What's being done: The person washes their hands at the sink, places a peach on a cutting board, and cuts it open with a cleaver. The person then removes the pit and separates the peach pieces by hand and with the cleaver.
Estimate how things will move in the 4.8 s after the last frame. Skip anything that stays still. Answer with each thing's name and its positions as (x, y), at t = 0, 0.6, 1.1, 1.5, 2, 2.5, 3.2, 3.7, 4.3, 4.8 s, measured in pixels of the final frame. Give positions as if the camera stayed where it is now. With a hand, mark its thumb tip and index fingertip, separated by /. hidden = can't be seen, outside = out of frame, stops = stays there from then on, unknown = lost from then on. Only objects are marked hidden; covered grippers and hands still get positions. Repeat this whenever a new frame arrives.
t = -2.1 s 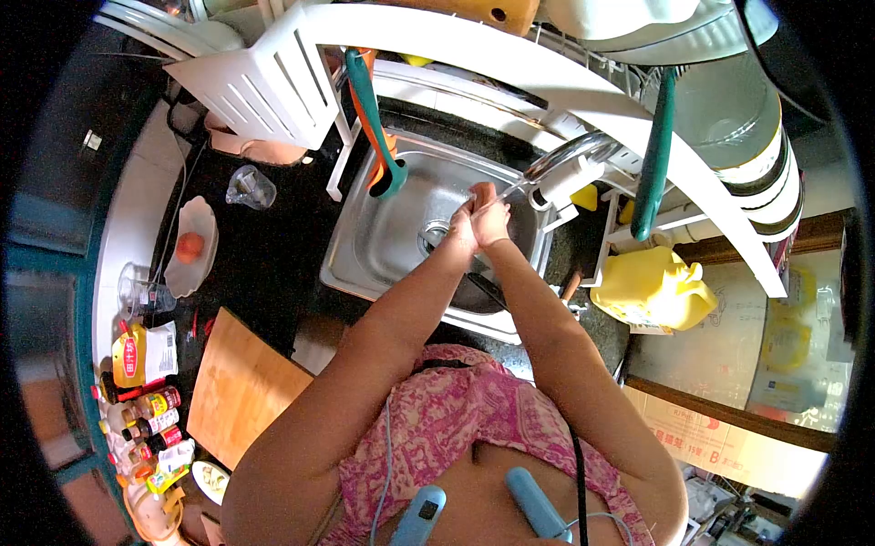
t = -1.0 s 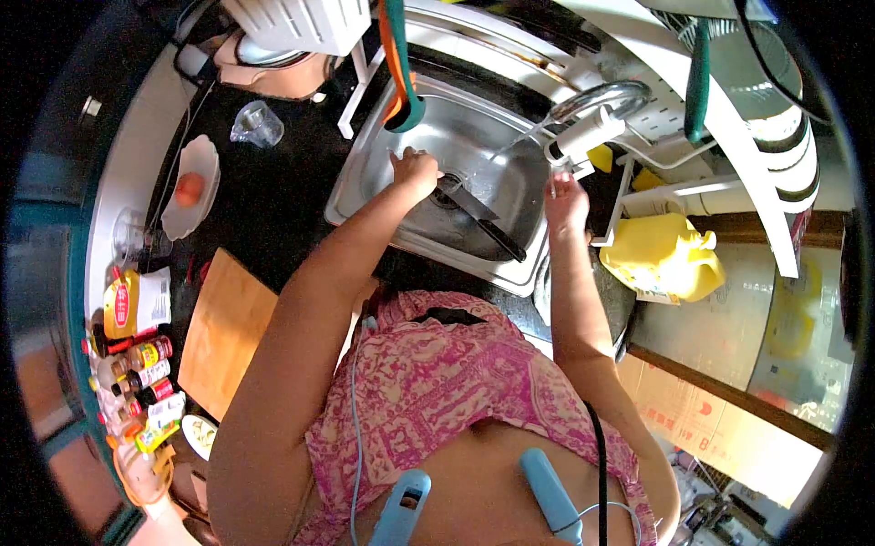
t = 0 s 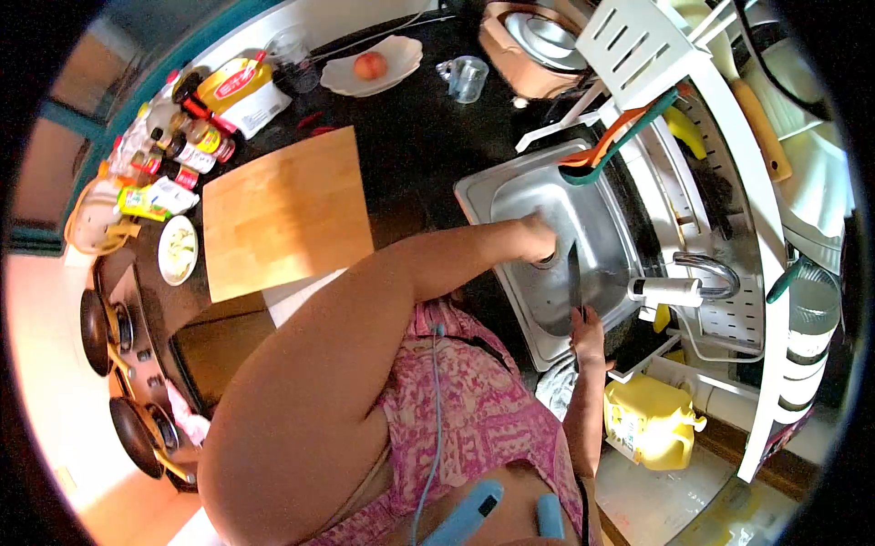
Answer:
steel cleaver with black handle: (574, 280) (575, 299) (550, 314) (485, 246) (419, 172) (285, 152) (270, 161) (294, 170) (302, 149) (244, 146)
peach (whole, then half with pit): (369, 66) (369, 66) (374, 64) (385, 64) (319, 171) (318, 187) (327, 190) (329, 194) (323, 195) (294, 185)
left hand: (549, 259)/(560, 255) (469, 227)/(476, 210) (357, 65)/(352, 52) (371, 71)/(364, 48) (302, 177)/(295, 149) (301, 187)/(284, 170) (310, 187)/(295, 178) (309, 192)/(295, 182) (298, 197)/(289, 182) (252, 195)/(234, 159)
right hand: (576, 312)/(581, 304) (571, 321)/(583, 308) (541, 340)/(559, 339) (493, 282)/(514, 286) (440, 237)/(439, 248) (323, 196)/(329, 191) (312, 196)/(320, 188) (328, 209)/(335, 200) (345, 188)/(337, 160) (275, 178)/(287, 150)

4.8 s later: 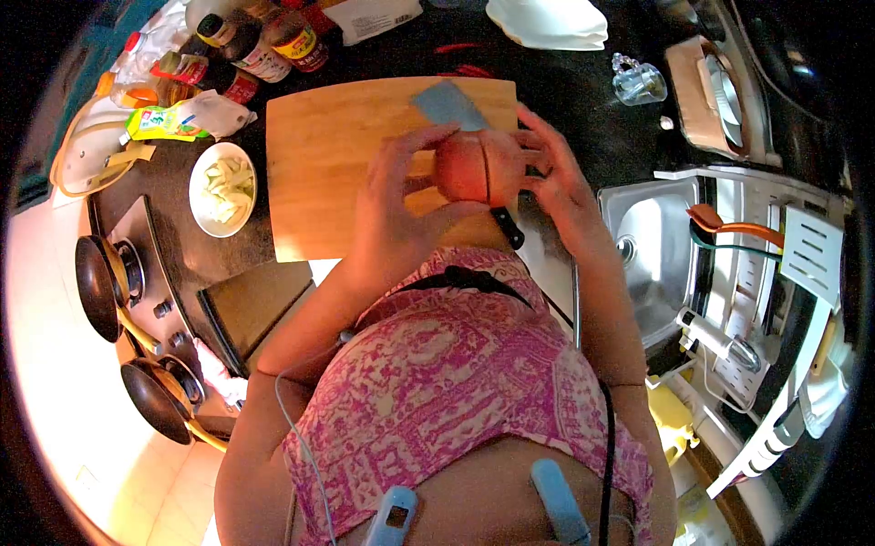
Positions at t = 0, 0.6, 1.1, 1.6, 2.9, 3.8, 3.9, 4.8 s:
steel cleaver with black handle: (454, 112) (454, 112) (454, 112) (454, 112) (538, 96) (705, 136) (716, 138) (751, 182)
peach (whole, then half with pit): (480, 169) (595, 210) (604, 200) (579, 189) (466, 159) (511, 156) (519, 153) (567, 169)
peach half: hidden (518, 207) (407, 144) (360, 165) (349, 168) stops
left hand: (473, 207)/(446, 132) (494, 241)/(497, 128) (387, 159)/(404, 129) (360, 186)/(349, 139) (494, 204)/(457, 106) (549, 204)/(483, 91) (558, 204)/(496, 90) (598, 213)/(567, 100)
right hand: (506, 187)/(512, 137) (664, 237)/(573, 146) (678, 208)/(576, 140) (637, 179)/(567, 155) (542, 163)/(553, 155) (625, 202)/(621, 196) (633, 205)/(627, 202) (641, 214)/(646, 208)

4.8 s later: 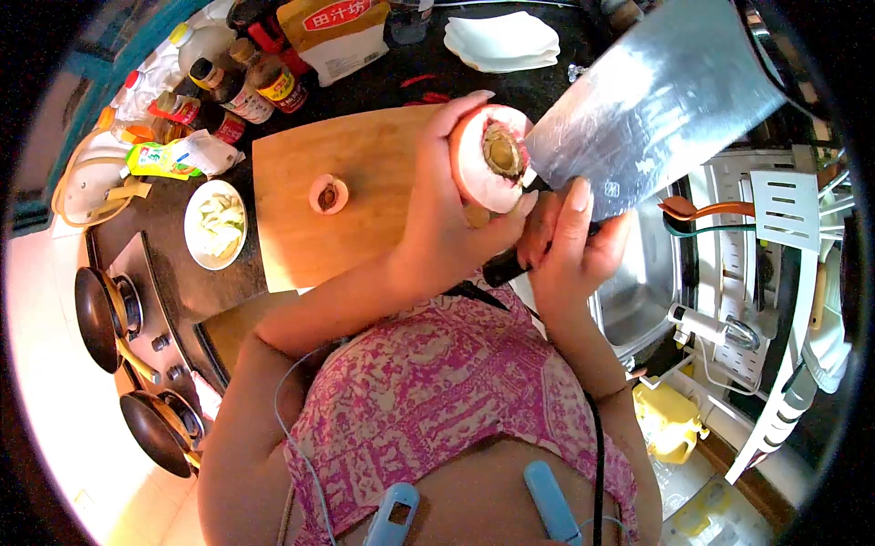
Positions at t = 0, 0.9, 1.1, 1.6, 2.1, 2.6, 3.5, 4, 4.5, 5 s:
steel cleaver with black handle: (649, 116) (691, 139) (655, 114) (571, 107) (588, 108) (633, 133) (435, 71) (597, 83) (617, 85) (600, 81)
peach (whole, then half with pit): (492, 157) (531, 161) (520, 158) (469, 138) (450, 116) (447, 145) (461, 154) (483, 173) (487, 168) (479, 169)
left hand: (533, 194)/(479, 98) (561, 208)/(530, 101) (543, 200)/(525, 103) (491, 160)/(469, 94) (462, 145)/(450, 85) (479, 207)/(417, 101) (490, 206)/(461, 105) (502, 235)/(471, 116) (511, 220)/(483, 112) (505, 219)/(478, 110)
right hand: (573, 187)/(579, 182) (592, 199)/(610, 184) (591, 183)/(595, 179) (562, 202)/(564, 189) (560, 208)/(562, 187) (567, 225)/(569, 217) (508, 215)/(517, 181) (556, 168)/(562, 138) (560, 167)/(571, 138) (550, 164)/(554, 136)

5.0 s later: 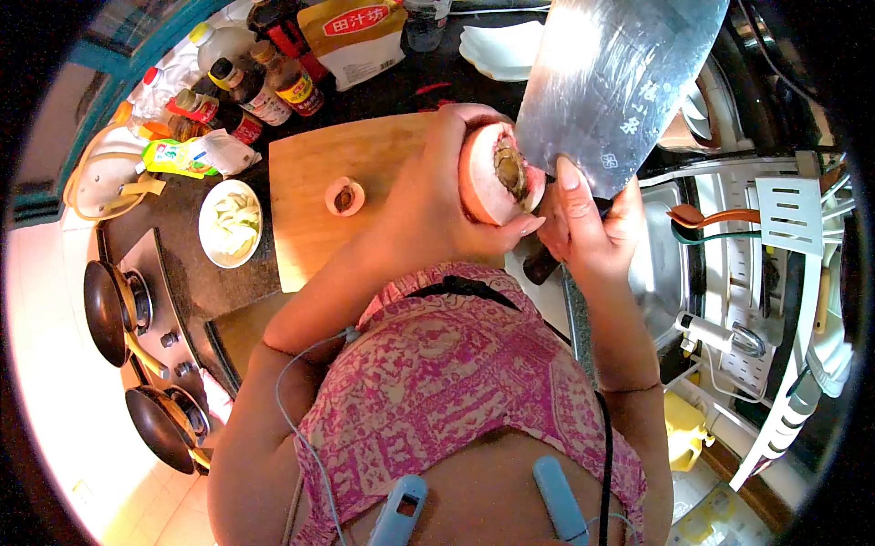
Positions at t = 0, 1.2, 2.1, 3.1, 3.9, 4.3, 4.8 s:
steel cleaver with black handle: (612, 93) (616, 100) (639, 123) (649, 120) (673, 132) (692, 140) (676, 126)
peach (whole, then half with pit): (499, 173) (506, 178) (522, 185) (511, 172) (532, 170) (535, 166) (517, 172)
left hand: (523, 222)/(499, 118) (516, 223)/(516, 125) (529, 234)/(534, 147) (502, 159)/(520, 120) (517, 146)/(532, 128) (507, 132)/(533, 124) (505, 112)/(535, 137)
right hand: (566, 170)/(569, 143) (580, 177)/(583, 159) (585, 197)/(587, 185) (580, 185)/(590, 177) (577, 181)/(592, 171) (599, 186)/(606, 187) (591, 197)/(605, 181)

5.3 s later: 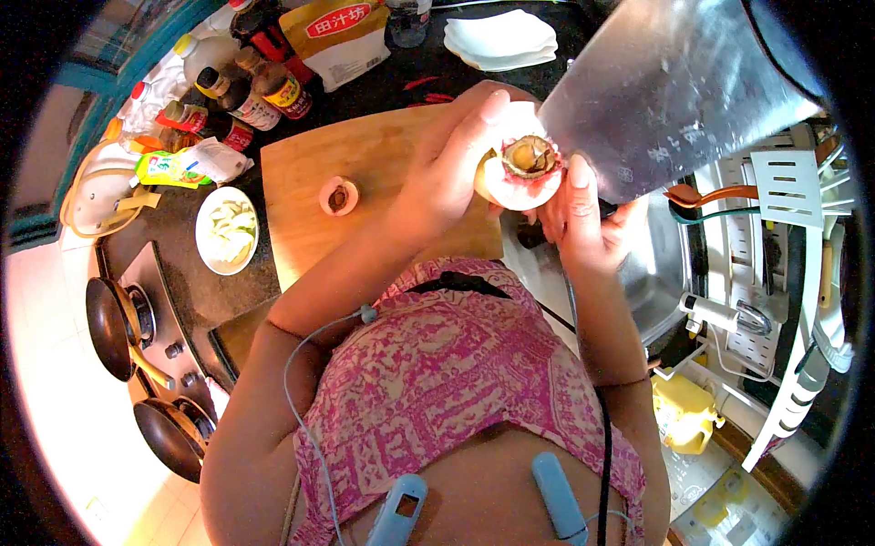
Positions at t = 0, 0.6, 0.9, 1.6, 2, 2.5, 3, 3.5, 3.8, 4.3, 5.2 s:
steel cleaver with black handle: (670, 102) (670, 102) (663, 97) (662, 96) (626, 85) (606, 86) (609, 94) (577, 100) (571, 102) (585, 88) (540, 70)
peach (whole, then half with pit): (520, 158) (494, 127) (491, 128) (498, 134) (492, 143) (492, 156) (493, 163) (488, 183) (486, 186) (486, 163) (474, 150)
left hand: (483, 93)/(526, 115) (506, 141)/(511, 105) (487, 118)/(496, 93) (500, 122)/(494, 90) (496, 122)/(502, 108) (500, 121)/(509, 137) (492, 133)/(504, 138) (490, 165)/(512, 137) (478, 166)/(502, 135) (485, 145)/(508, 142) (470, 143)/(476, 112)
right hand: (571, 169)/(583, 147) (587, 168)/(599, 160) (579, 172)/(593, 164) (566, 162)/(574, 150) (564, 161)/(569, 151) (562, 166)/(562, 150) (550, 172)/(555, 157) (551, 194)/(549, 176) (546, 190)/(542, 175) (553, 171)/(554, 159) (524, 193)/(539, 188)

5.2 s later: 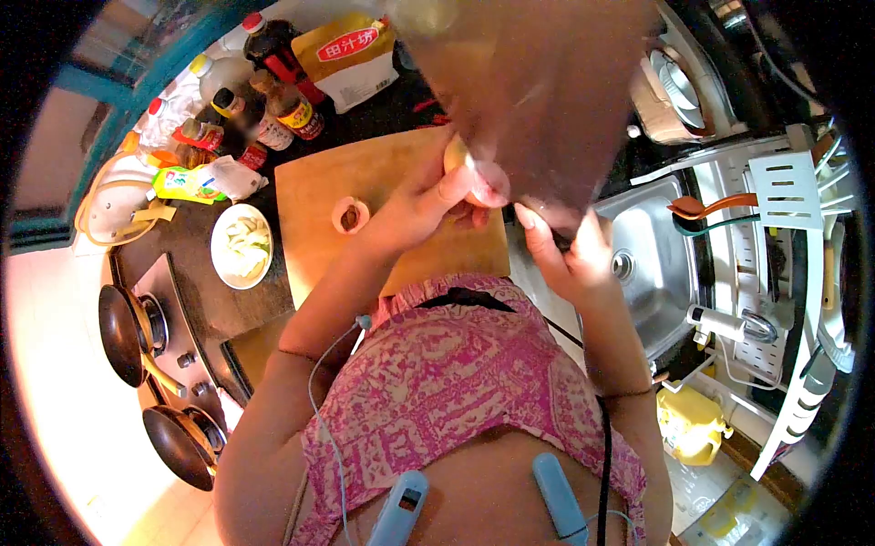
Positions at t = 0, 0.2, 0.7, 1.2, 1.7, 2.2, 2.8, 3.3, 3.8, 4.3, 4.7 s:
steel cleaver with black handle: (533, 96) (526, 87) (439, 87) (378, 121) (324, 153) (307, 146) (316, 191) (324, 174) (327, 163) (498, 81) (550, 86)
peach (whole, then half with pit): (476, 173) (479, 159) (482, 146) (452, 146) (411, 144) (393, 136) (399, 153) (403, 153) (406, 142) (409, 155) (426, 172)
left hand: (470, 168)/(478, 136) (480, 174)/(489, 134) (509, 184)/(485, 110) (475, 182)/(443, 116) (422, 177)/(403, 127) (398, 167)/(380, 123) (406, 185)/(404, 131) (415, 194)/(409, 134) (411, 173)/(415, 122) (356, 149)/(420, 120) (389, 175)/(431, 135)
right hand: (522, 213)/(535, 208) (526, 203)/(540, 203) (527, 210)/(533, 198) (491, 205)/(494, 193) (450, 211)/(443, 186) (433, 193)/(428, 173) (443, 219)/(444, 203) (454, 220)/(448, 198) (463, 215)/(450, 187) (495, 186)/(491, 151) (517, 174)/(515, 151)

